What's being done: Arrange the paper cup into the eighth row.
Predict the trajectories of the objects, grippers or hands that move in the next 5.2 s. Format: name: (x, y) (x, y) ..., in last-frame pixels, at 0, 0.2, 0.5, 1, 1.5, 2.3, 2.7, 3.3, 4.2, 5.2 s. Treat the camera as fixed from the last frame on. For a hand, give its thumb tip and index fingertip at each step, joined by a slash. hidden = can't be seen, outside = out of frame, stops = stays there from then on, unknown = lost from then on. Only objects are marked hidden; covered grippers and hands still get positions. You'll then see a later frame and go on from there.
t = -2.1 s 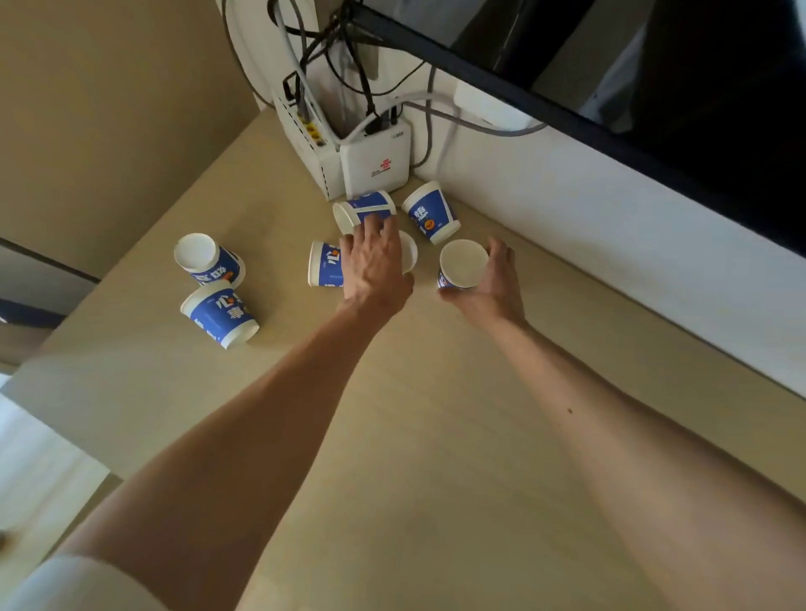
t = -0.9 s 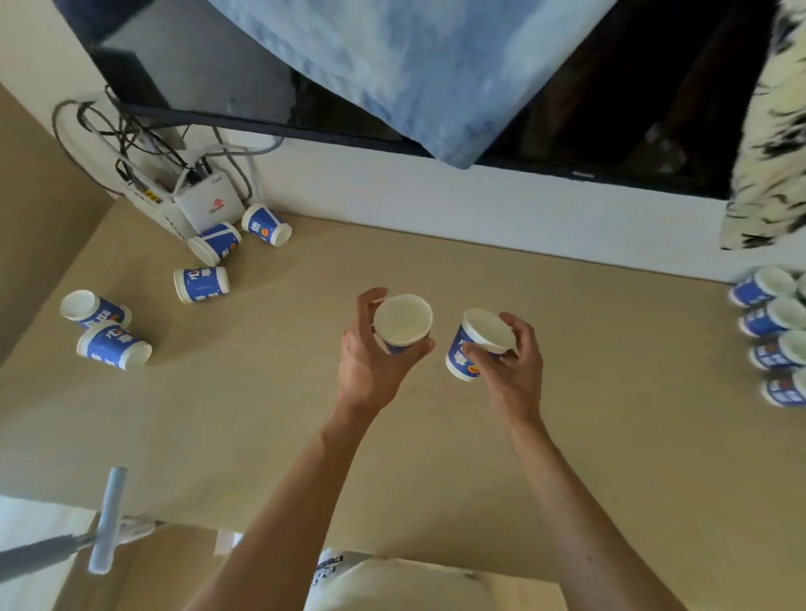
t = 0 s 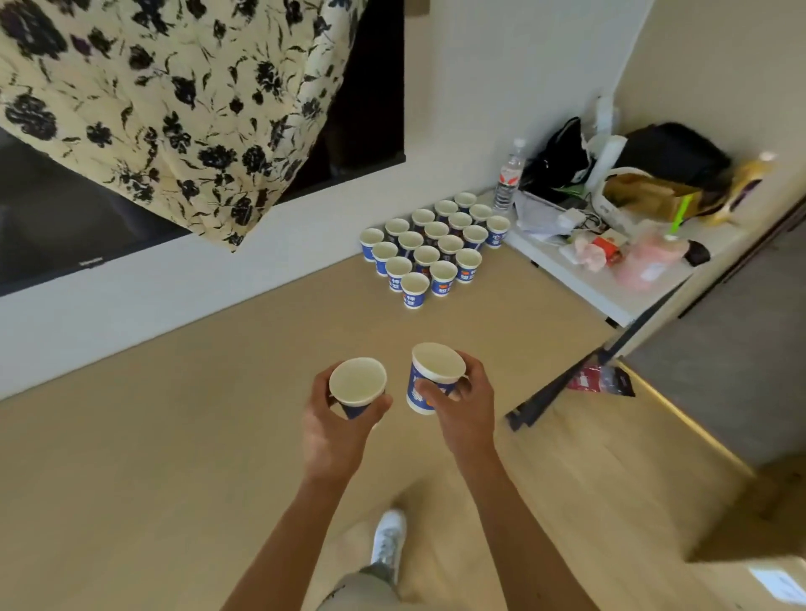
blue and white paper cup: (433, 375) (477, 363) (508, 322) (520, 282) (502, 262) (482, 265) stops
blue and white paper cup: (358, 385) (413, 355) (455, 306) (483, 263) (498, 248) (517, 242) (518, 247) (529, 234) (516, 251) (512, 243)
left hand: (389, 400)/(352, 366) (441, 370)/(409, 339) (477, 318)/(448, 293) (503, 274)/(473, 256) (517, 256)/(485, 243) (534, 248)/(504, 239) (533, 256)/(504, 243) (542, 245)/(515, 228) (524, 254)/(504, 249) (518, 260)/(503, 256)
right hand: (417, 386)/(443, 357) (465, 366)/(490, 342) (498, 318)/(518, 299) (513, 277)/(528, 262) (503, 260)/(512, 248) (489, 265)/(494, 249) (493, 269)/(496, 251) (534, 252)/(521, 238) (511, 265)/(521, 257) (518, 263)/(524, 263)

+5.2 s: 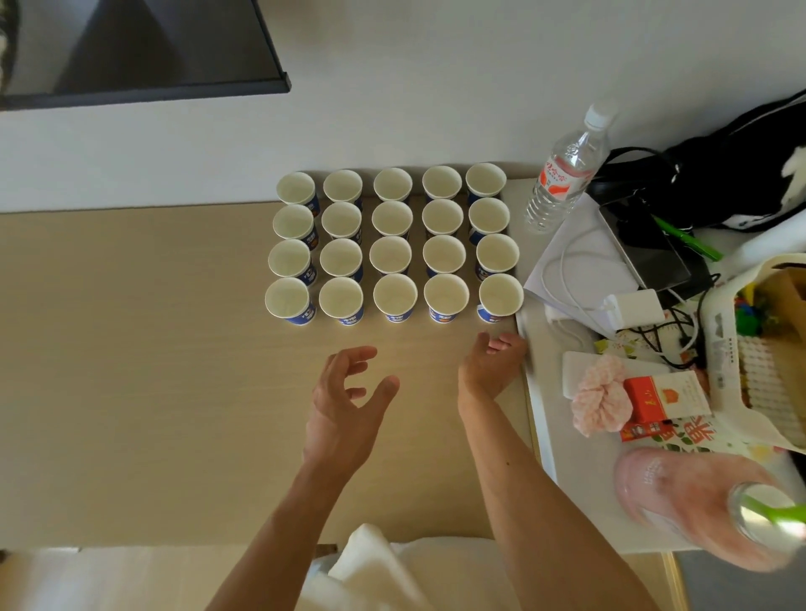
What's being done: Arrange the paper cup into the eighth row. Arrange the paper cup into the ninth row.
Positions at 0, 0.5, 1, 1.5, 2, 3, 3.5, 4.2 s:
left hand: (391, 376)/(377, 353) (156, 437)/(132, 418) outside outside outside outside outside outside
right hand: (484, 334)/(497, 338) (309, 360)/(329, 349) outside outside outside outside outside outside

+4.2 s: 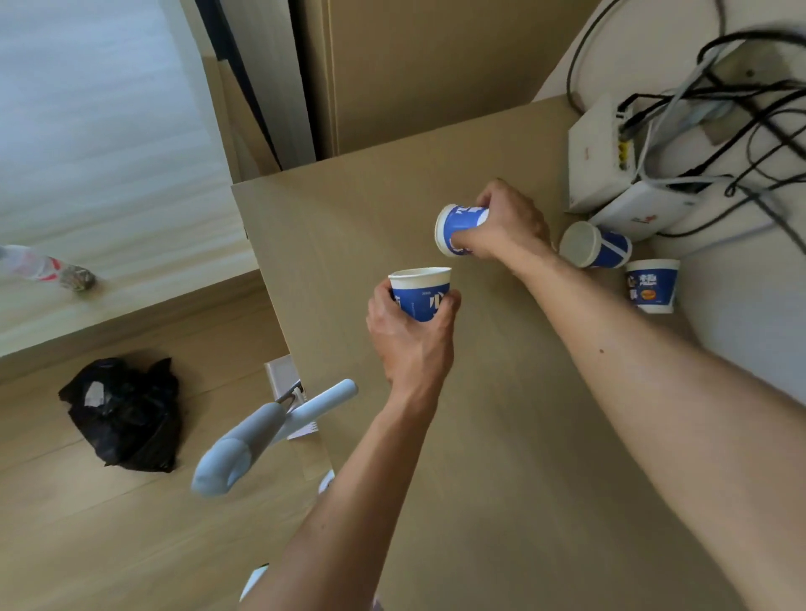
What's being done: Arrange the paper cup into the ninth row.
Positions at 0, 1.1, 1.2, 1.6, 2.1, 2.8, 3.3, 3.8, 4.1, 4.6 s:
blue and white paper cup: (421, 294) outside outside outside outside outside outside outside outside outside
blue and white paper cup: (463, 231) outside outside outside outside outside outside outside outside outside
left hand: (452, 293)/(417, 286) outside outside outside outside outside outside outside outside outside
right hand: (458, 241)/(479, 208) outside outside outside outside outside outside outside outside outside

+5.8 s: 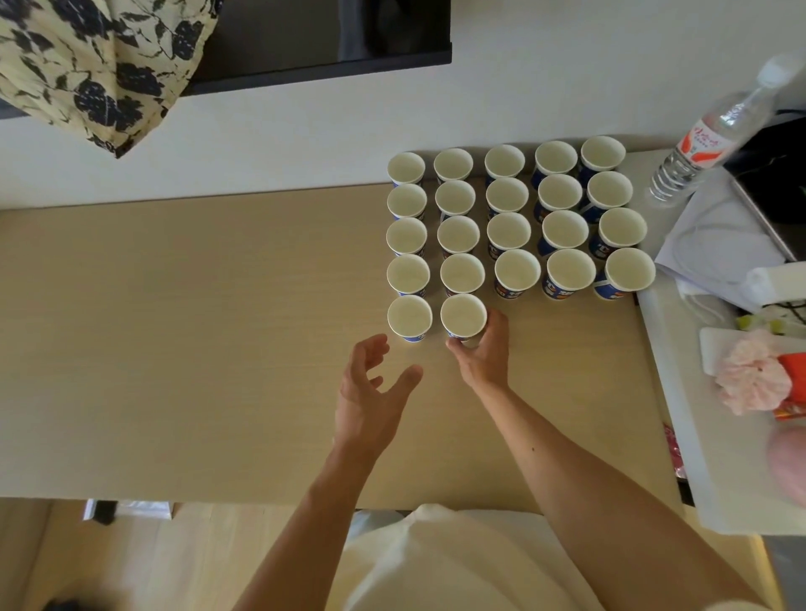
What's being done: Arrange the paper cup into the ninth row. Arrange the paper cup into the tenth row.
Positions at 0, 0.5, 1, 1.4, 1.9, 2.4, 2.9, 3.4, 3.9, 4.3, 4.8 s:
left hand: (416, 367)/(388, 339) (381, 368)/(356, 345) (164, 434)/(144, 414) outside outside outside outside outside outside outside outside
right hand: (449, 340)/(475, 318) (462, 381)/(488, 359) (271, 378)/(286, 351) (56, 428)/(76, 393) outside outside outside outside outside outside outside

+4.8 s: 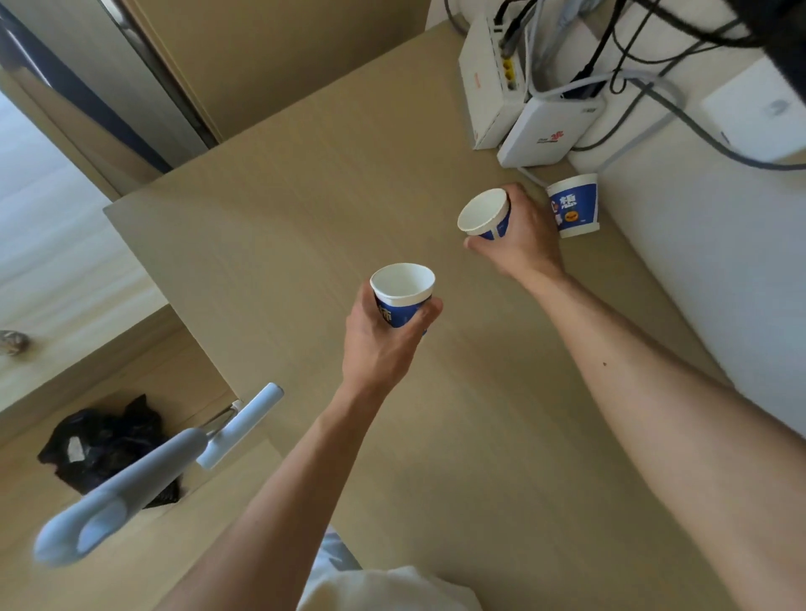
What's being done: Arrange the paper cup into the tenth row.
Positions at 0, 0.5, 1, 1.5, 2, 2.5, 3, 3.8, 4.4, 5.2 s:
blue and white paper cup: (403, 295) (566, 406) outside outside outside outside outside outside outside outside
blue and white paper cup: (487, 215) (674, 434) outside outside outside outside outside outside outside outside
left hand: (436, 302)/(406, 283) (597, 446)/(568, 385) outside outside outside outside outside outside outside outside
right hand: (465, 243)/(496, 204) (635, 442)/(707, 424) outside outside outside outside outside outside outside outside

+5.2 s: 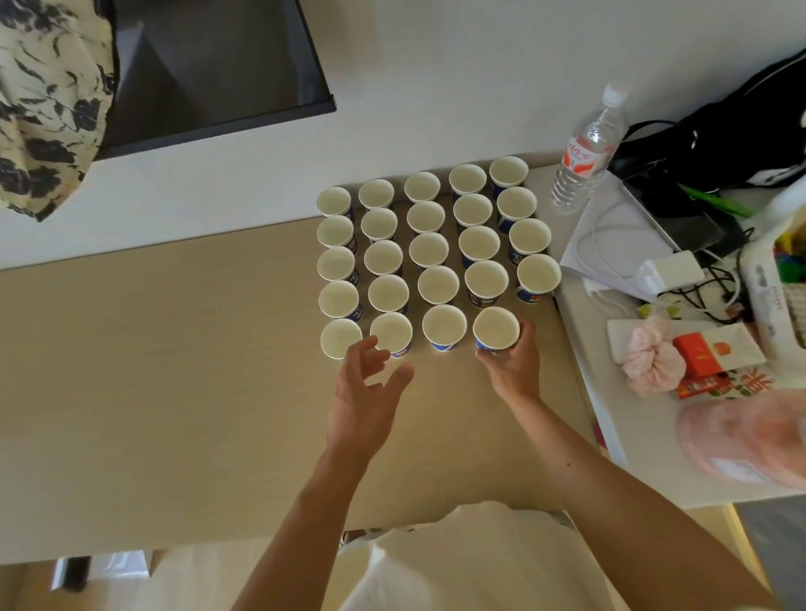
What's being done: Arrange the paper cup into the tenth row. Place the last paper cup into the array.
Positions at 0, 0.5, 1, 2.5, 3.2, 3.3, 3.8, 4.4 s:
left hand: (406, 364)/(380, 336) (401, 372)/(380, 347) (378, 384)/(355, 362) outside outside outside outside outside
right hand: (476, 349)/(506, 327) (474, 343)/(504, 320) (486, 372)/(517, 343) outside outside outside outside outside

